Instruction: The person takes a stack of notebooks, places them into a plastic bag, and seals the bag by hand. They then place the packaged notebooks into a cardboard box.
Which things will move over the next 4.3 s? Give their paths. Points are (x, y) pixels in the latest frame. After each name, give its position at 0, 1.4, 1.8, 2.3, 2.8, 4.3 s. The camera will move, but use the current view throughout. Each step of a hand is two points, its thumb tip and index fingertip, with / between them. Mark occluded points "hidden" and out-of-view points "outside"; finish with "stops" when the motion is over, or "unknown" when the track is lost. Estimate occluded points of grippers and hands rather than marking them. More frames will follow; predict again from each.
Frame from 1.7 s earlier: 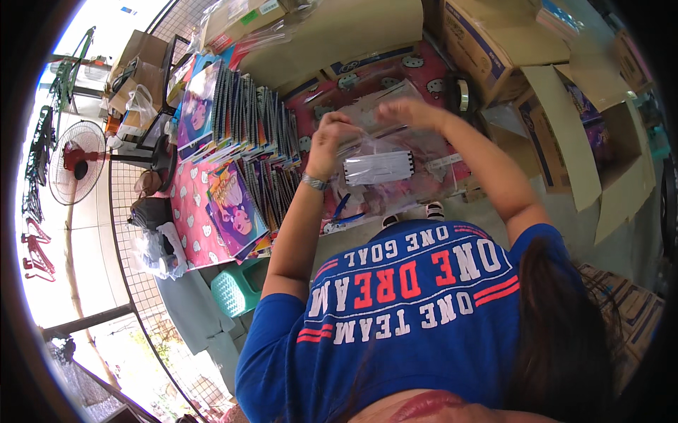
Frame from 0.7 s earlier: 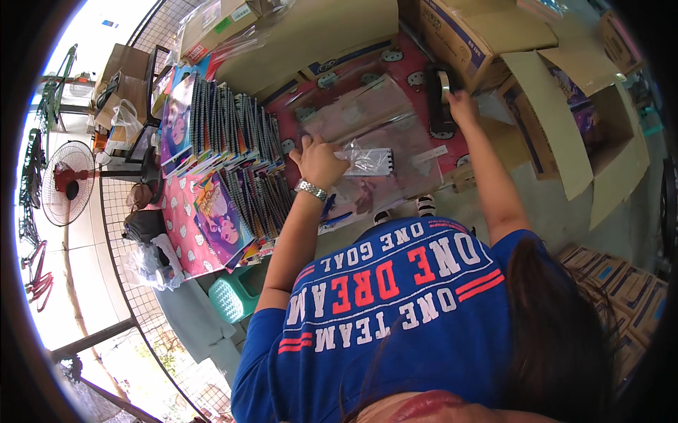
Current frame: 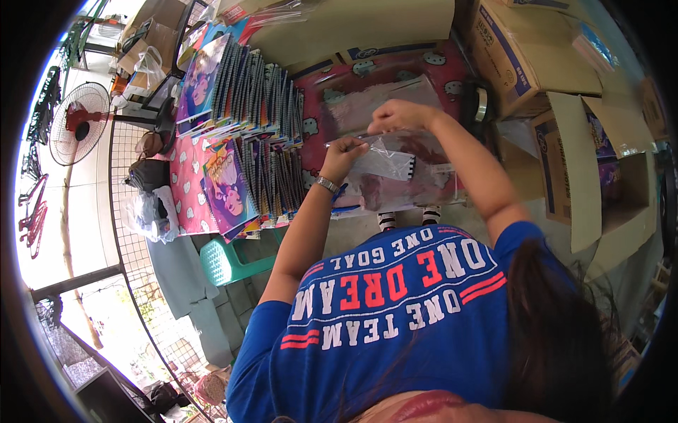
plastic-wrapped pack of spiral notebooks: (383, 164) (647, 210) (632, 177) (612, 177) hidden hidden
left hand: (366, 147)/(366, 147) (369, 134)/(378, 133) (359, 146)/(365, 146) (324, 132)/(328, 127) (202, 177)/(210, 174) (213, 192)/(221, 192)

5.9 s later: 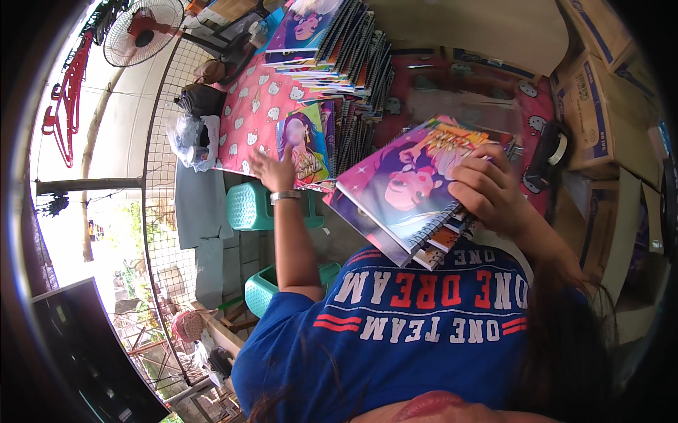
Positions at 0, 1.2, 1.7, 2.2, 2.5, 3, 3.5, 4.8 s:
stack of spiral notebooks with purple and blue covers: (413, 190) (454, 153) (454, 161) (448, 166) (442, 160) (462, 130) (461, 135) (465, 131)
clear plastic wrapping sheet: hidden hidden hidden hidden hidden (453, 180) (450, 179) (465, 152)
left hand: (293, 145)/(263, 151) (430, 143)/(432, 147) (435, 186)/(436, 174) (435, 186)/(437, 175) (434, 185)/(437, 176) (436, 122)/(432, 105) (437, 119)/(429, 108) (457, 174)/(458, 147)
right hand: (456, 200)/(456, 188) (476, 134)/(474, 135) (463, 185)/(477, 156) (463, 188)/(476, 154) (449, 179)/(478, 133) (488, 130)/(495, 147) (453, 176)/(463, 167) (487, 136)/(491, 131)

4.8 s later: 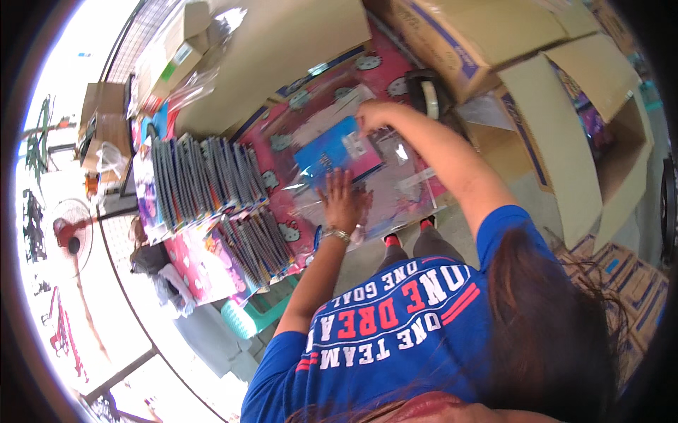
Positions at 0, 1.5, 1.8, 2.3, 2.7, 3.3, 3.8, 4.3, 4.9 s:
clear plastic wrapping sheet: (355, 169) (335, 146) (334, 147) (333, 142) (333, 144) (330, 139) (334, 151) (342, 135) (339, 145)
left hand: (361, 195)/(344, 172) (368, 194)/(357, 175) (362, 191)/(354, 174) (362, 189)/(355, 172) (361, 191)/(353, 174) (333, 170)/(328, 154) (278, 175)/(268, 173) (319, 105)/(304, 90) (341, 170)/(332, 150)
right hand: (365, 137)/(367, 128) (327, 101)/(327, 98) (328, 97)/(325, 94) (324, 90)/(316, 89) (319, 90)/(310, 85) (325, 129)/(317, 115) (344, 163)/(340, 156) (344, 164)/(340, 157) (382, 128)/(377, 116)

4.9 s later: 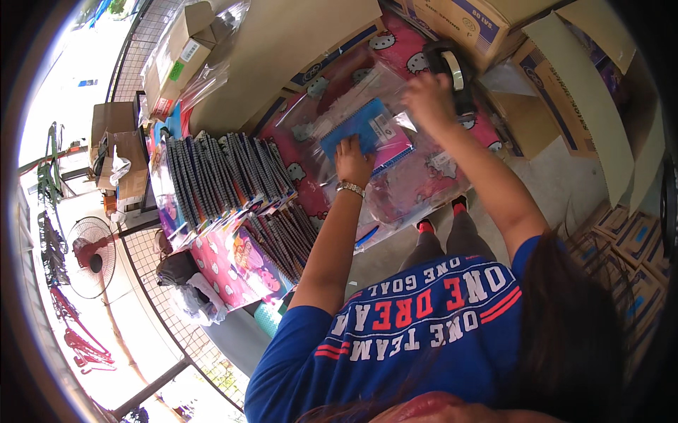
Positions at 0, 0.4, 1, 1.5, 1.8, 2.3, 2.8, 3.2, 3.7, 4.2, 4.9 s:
stack of spiral notebooks with purple and blue covers: (367, 139) (366, 138) (363, 139) (362, 143) (365, 144) (366, 143) (324, 170) (360, 170) (358, 180) (359, 182) (364, 171)
clear plastic wrapping sheet: (363, 129) (368, 132) (367, 135) (362, 141) (365, 144) (366, 143) (318, 169) (356, 160) (352, 169) (354, 169) (357, 156)
left hand: (369, 154)/(357, 135) (363, 148)/(363, 146) (380, 161)/(366, 145) (386, 168)/(365, 146) (389, 168)/(374, 150) (398, 167)/(375, 149) (352, 199)/(317, 196) (352, 199)/(317, 174) (350, 227)/(351, 220) (353, 210)/(348, 178) (397, 205)/(368, 175)
right hand: (406, 105)/(400, 93) (371, 195)/(368, 156) (468, 100)/(470, 101) (421, 143)/(424, 145) (381, 151)/(384, 143) (360, 119)/(359, 100) (346, 137)/(338, 135) (397, 149)/(395, 130) (390, 179)/(382, 169) (376, 211)/(368, 184) (448, 66)/(456, 66)

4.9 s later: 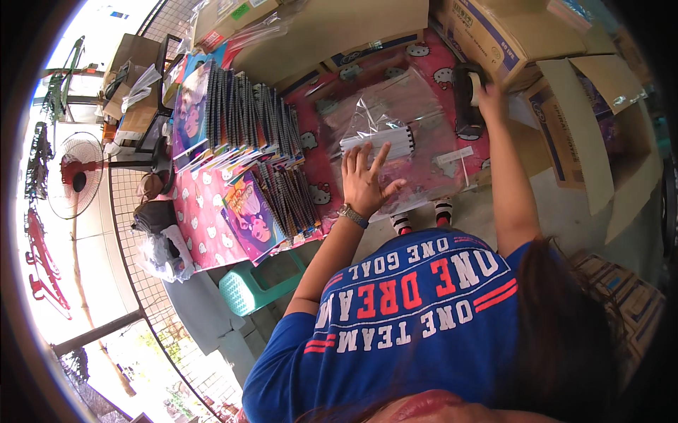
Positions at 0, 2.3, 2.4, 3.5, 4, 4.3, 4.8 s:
clear plastic wrapping sheet: (376, 131) (372, 144) (371, 145) (369, 137) (373, 133) (372, 138) (368, 147)
left hand: (400, 182)/(381, 149) (360, 159)/(362, 149) (360, 158)/(362, 148) (362, 154)/(349, 141) (358, 135)/(358, 135) (355, 136)/(354, 130) (333, 176)/(340, 169)
right hand: (464, 84)/(470, 86) (381, 162)/(369, 148) (381, 161)/(370, 150) (436, 90)/(442, 85) (464, 143)/(464, 144) (356, 115)/(370, 115) (347, 174)/(317, 151)

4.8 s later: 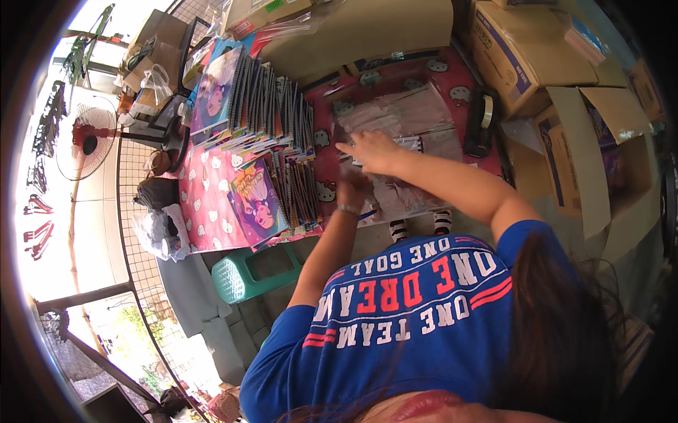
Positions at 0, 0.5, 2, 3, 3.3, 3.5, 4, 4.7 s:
stack of spiral notebooks with purple and blue covers: (388, 151) (397, 165) (396, 162) (400, 165) (398, 166) (399, 166) (398, 167) (400, 161)
clear plastic wrapping sheet: (390, 149) (396, 154) (393, 147) (398, 150) (396, 150) (396, 149) (399, 149) (398, 137)
left hand: (351, 171)/(359, 166) (382, 184)/(372, 152) (381, 176)/(381, 161) (415, 205)/(418, 172) (414, 203)/(416, 172) (417, 203)/(419, 172) (392, 199)/(392, 162) (390, 140)/(386, 126)
right hand: (365, 169)/(342, 142) (418, 187)/(418, 135) (406, 200)/(407, 174) (488, 154)/(488, 154) (435, 144)/(436, 147) (409, 155)/(413, 154) (403, 191)/(399, 179) (402, 135)/(404, 133)

